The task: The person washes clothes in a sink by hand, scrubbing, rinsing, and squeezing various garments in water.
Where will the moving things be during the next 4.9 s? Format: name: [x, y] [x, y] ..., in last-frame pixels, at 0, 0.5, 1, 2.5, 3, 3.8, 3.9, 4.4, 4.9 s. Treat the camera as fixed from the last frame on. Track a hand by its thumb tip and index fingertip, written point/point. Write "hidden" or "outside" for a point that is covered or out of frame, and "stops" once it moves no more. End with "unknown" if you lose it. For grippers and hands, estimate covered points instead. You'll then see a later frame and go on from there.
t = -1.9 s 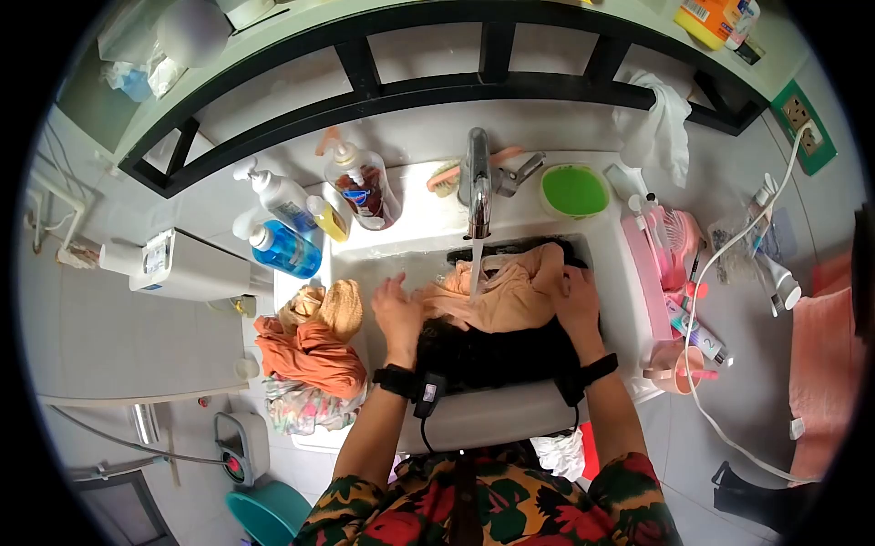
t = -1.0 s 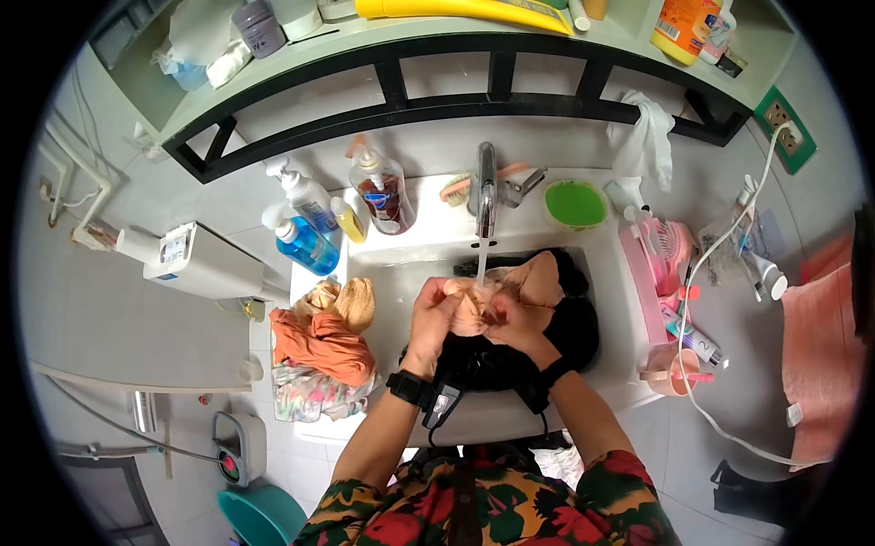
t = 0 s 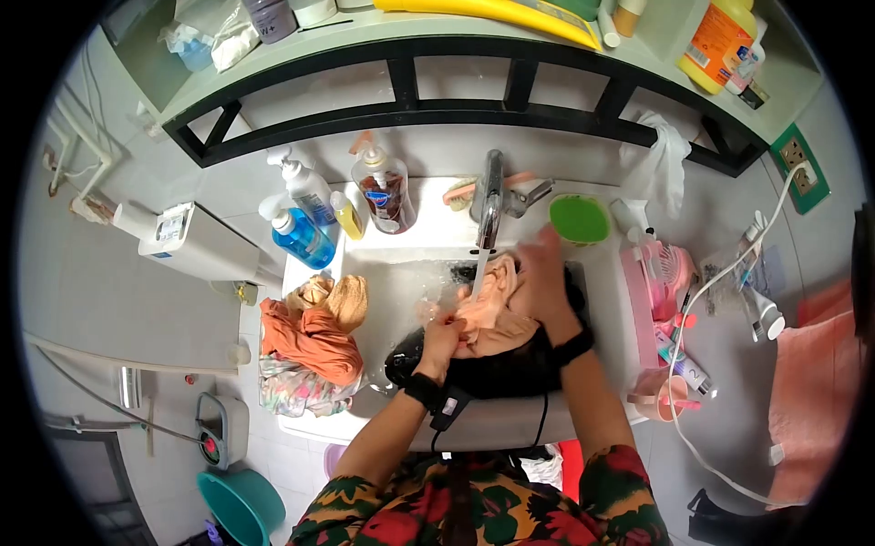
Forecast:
light peach garment: [489, 311] [468, 308] [465, 312] [485, 312] [467, 310] [459, 317] [452, 321] [476, 328] [458, 353]
left hand: [467, 318]/[468, 314] [455, 299]/[453, 293] [414, 290]/[405, 285] [421, 277]/[429, 276] [426, 290]/[426, 285] [427, 294]/[412, 285] [440, 299]/[441, 298] [451, 314]/[477, 304] [464, 342]/[466, 316]
right hand: [519, 242]/[534, 225] [487, 289]/[491, 278] [502, 308]/[510, 290] [573, 272]/[566, 264] [500, 300]/[502, 290] [484, 313]/[486, 312] [469, 323]/[472, 320] [501, 291]/[481, 282] [461, 325]/[444, 297]

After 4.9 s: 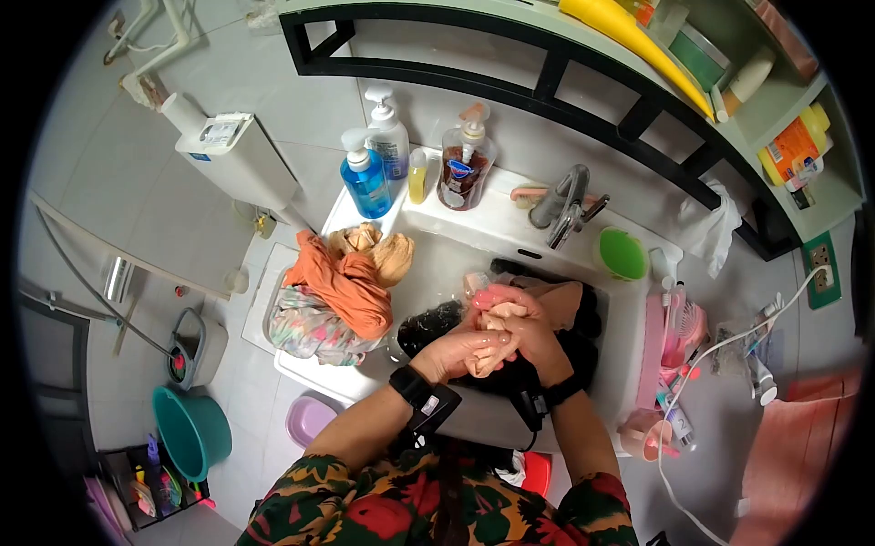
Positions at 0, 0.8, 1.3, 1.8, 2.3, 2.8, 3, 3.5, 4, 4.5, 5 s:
light peach garment: [492, 339] [488, 340] [485, 345] [480, 326] [436, 327] [350, 303] [325, 292] [324, 279] [313, 288] stops
pale pink-beige garment: [558, 300] [558, 300] [558, 300] [558, 300] [558, 300] [558, 300] [558, 300] [537, 299] [498, 303] [507, 304] [494, 306]
left hand: [505, 329]/[507, 307] [477, 320]/[501, 316] [517, 368]/[513, 361] [505, 350]/[492, 341] [430, 338]/[433, 319] [299, 331]/[327, 296] [278, 310]/[298, 286] [297, 313]/[287, 279] [438, 360]/[446, 344] [508, 290]/[513, 284] [483, 287]/[477, 278]
right hand: [504, 313]/[497, 281] [507, 299]/[507, 278] [479, 312]/[466, 300] [487, 300]/[483, 298] [467, 310]/[463, 300] [368, 306]/[376, 295] [339, 293]/[350, 285] [467, 304]/[471, 301] [500, 324]/[511, 303] [540, 297]/[529, 292] [525, 309]/[532, 299]

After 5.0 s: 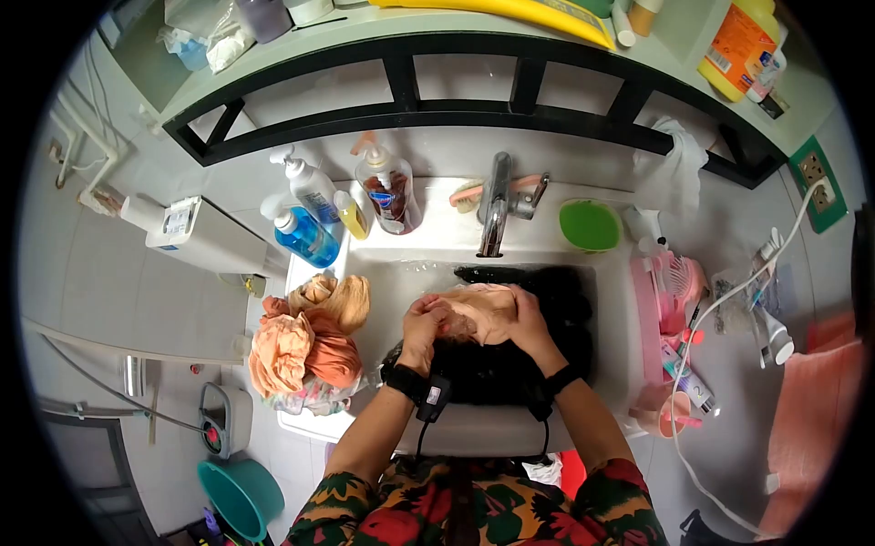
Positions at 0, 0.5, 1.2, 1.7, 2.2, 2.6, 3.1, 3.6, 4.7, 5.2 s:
pale pink-beige garment: [477, 311] [459, 293] [466, 318] [478, 323] [490, 344] [483, 343] [460, 347] [469, 343] [469, 385] [470, 378]
left hand: [447, 305]/[440, 296] [441, 267]/[447, 258] [415, 307]/[405, 296] [429, 322]/[429, 319] [450, 328]/[453, 319] [445, 335]/[461, 321] [411, 312]/[444, 310] [427, 322]/[430, 319] [489, 435]/[488, 430] [451, 414]/[452, 392]
right hand: [500, 312]/[507, 298] [470, 316]/[495, 280] [488, 332]/[512, 303] [488, 319]/[489, 315] [505, 333]/[509, 313] [503, 326]/[482, 315] [453, 365]/[449, 343] [479, 341]/[474, 315] [445, 383]/[455, 382] [456, 358]/[455, 349]

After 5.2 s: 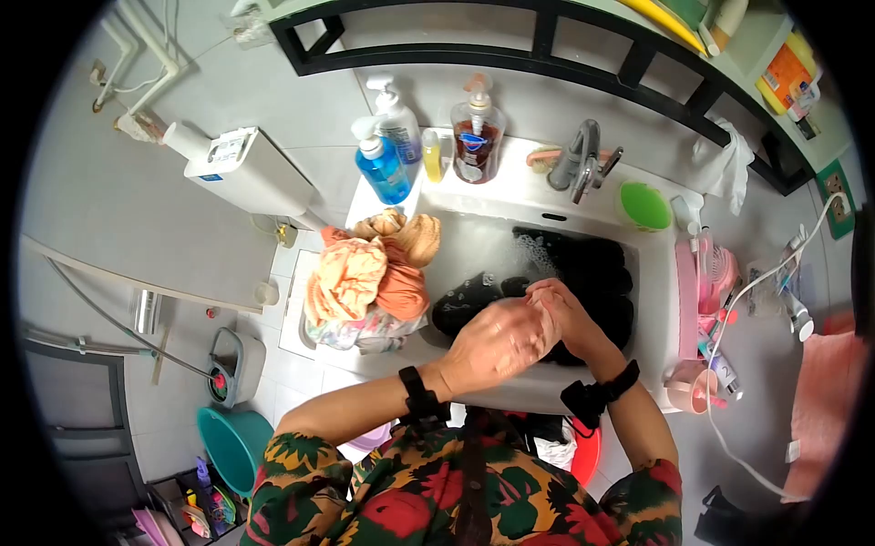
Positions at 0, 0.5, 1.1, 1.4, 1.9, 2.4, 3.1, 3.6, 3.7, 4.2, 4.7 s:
pale pink-beige garment: [536, 325] [396, 346] [322, 285] [363, 285] [361, 293] [357, 281] stops
black garment: [588, 263] [588, 263] [588, 263] [588, 263] [579, 263] [548, 261] [554, 272] [566, 279] [569, 278] [616, 238] [559, 229]
left hand: [530, 349]/[535, 325] [385, 365]/[380, 328] [293, 264]/[275, 224] [352, 288]/[349, 250] [333, 288]/[336, 256] [525, 299]/[530, 271] [522, 236]/[522, 217] [539, 267]/[526, 256] [555, 281]/[539, 263] [531, 258]/[523, 246] [454, 180]/[438, 177]
right hand: [535, 297]/[529, 292] [391, 355]/[423, 276] [346, 279]/[392, 242] [376, 279]/[414, 254] [586, 274]/[600, 264] [554, 267]/[551, 255] [625, 246]/[630, 239] [613, 231]/[618, 241] [617, 220]/[618, 232] [734, 219]/[725, 221] [712, 229]/[705, 225]

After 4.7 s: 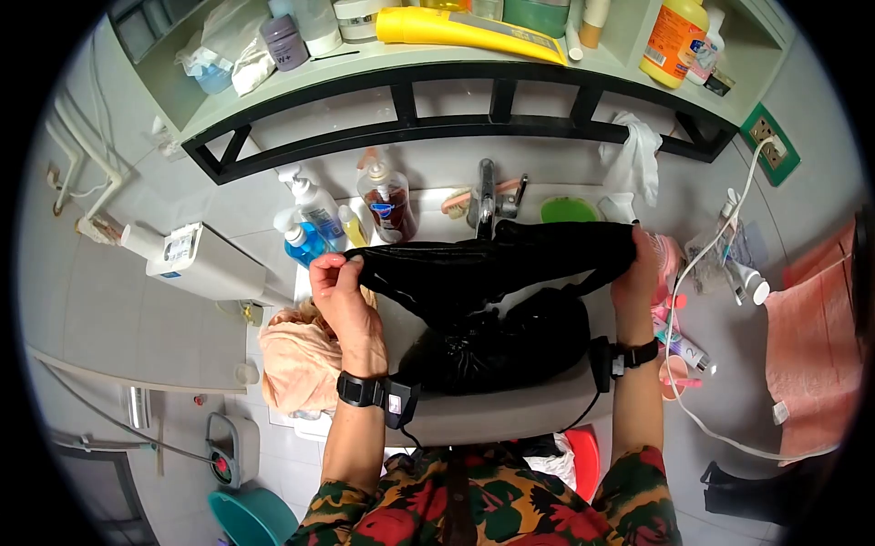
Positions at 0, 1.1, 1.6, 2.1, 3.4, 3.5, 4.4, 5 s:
black garment: [479, 270] [482, 288] [475, 307] [469, 308] [467, 317] [459, 322] [491, 349] [505, 332]
left hand: [360, 258]/[345, 260] [500, 293]/[490, 292] [476, 306]/[462, 294] [450, 313]/[438, 290] [360, 185]/[361, 185] [386, 216]/[389, 217] [487, 347]/[468, 327] [359, 245]/[354, 233]
right hand: [631, 228]/[622, 226] [509, 290]/[501, 287] [500, 293]/[497, 295] [508, 299]/[511, 280] [567, 236]/[575, 217] [545, 265]/[548, 233] [617, 320]/[609, 312] [663, 210]/[660, 200]

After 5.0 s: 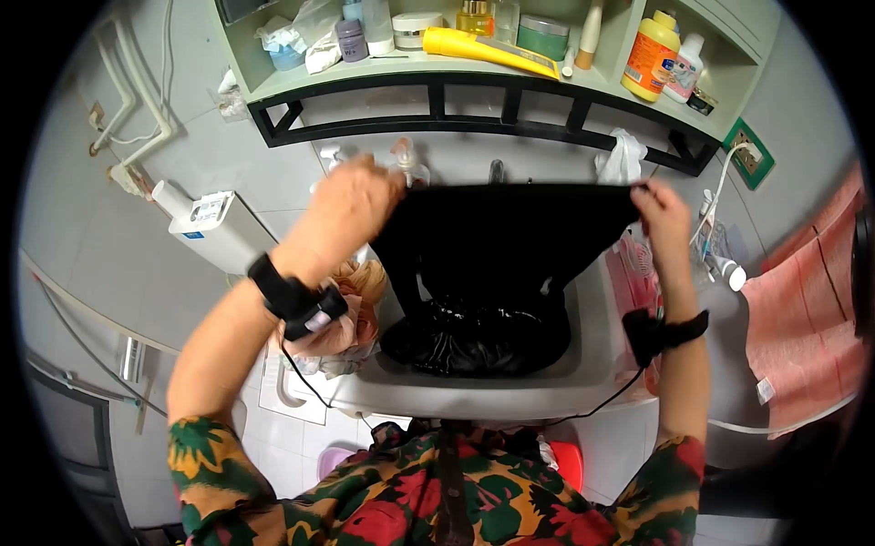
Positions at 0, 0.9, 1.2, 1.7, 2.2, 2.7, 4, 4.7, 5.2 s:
black garment: [495, 243] [481, 298] [472, 296] [491, 241] [456, 191] [482, 310] [457, 318] [458, 318] [459, 310]
left hand: [390, 193]/[388, 181] [461, 310]/[463, 302] [465, 310]/[467, 303] [500, 203]/[510, 191] [426, 96]/[435, 91] [435, 296]/[442, 313] [458, 331]/[436, 304] [461, 330]/[449, 303] [448, 311]/[437, 296]
right hand: [636, 193]/[635, 187] [501, 308]/[504, 305] [498, 312]/[497, 309] [493, 263]/[517, 217] [481, 288]/[491, 264] [503, 309]/[503, 276] [450, 303]/[462, 289] [462, 289]/[463, 285] [469, 282]/[474, 274]

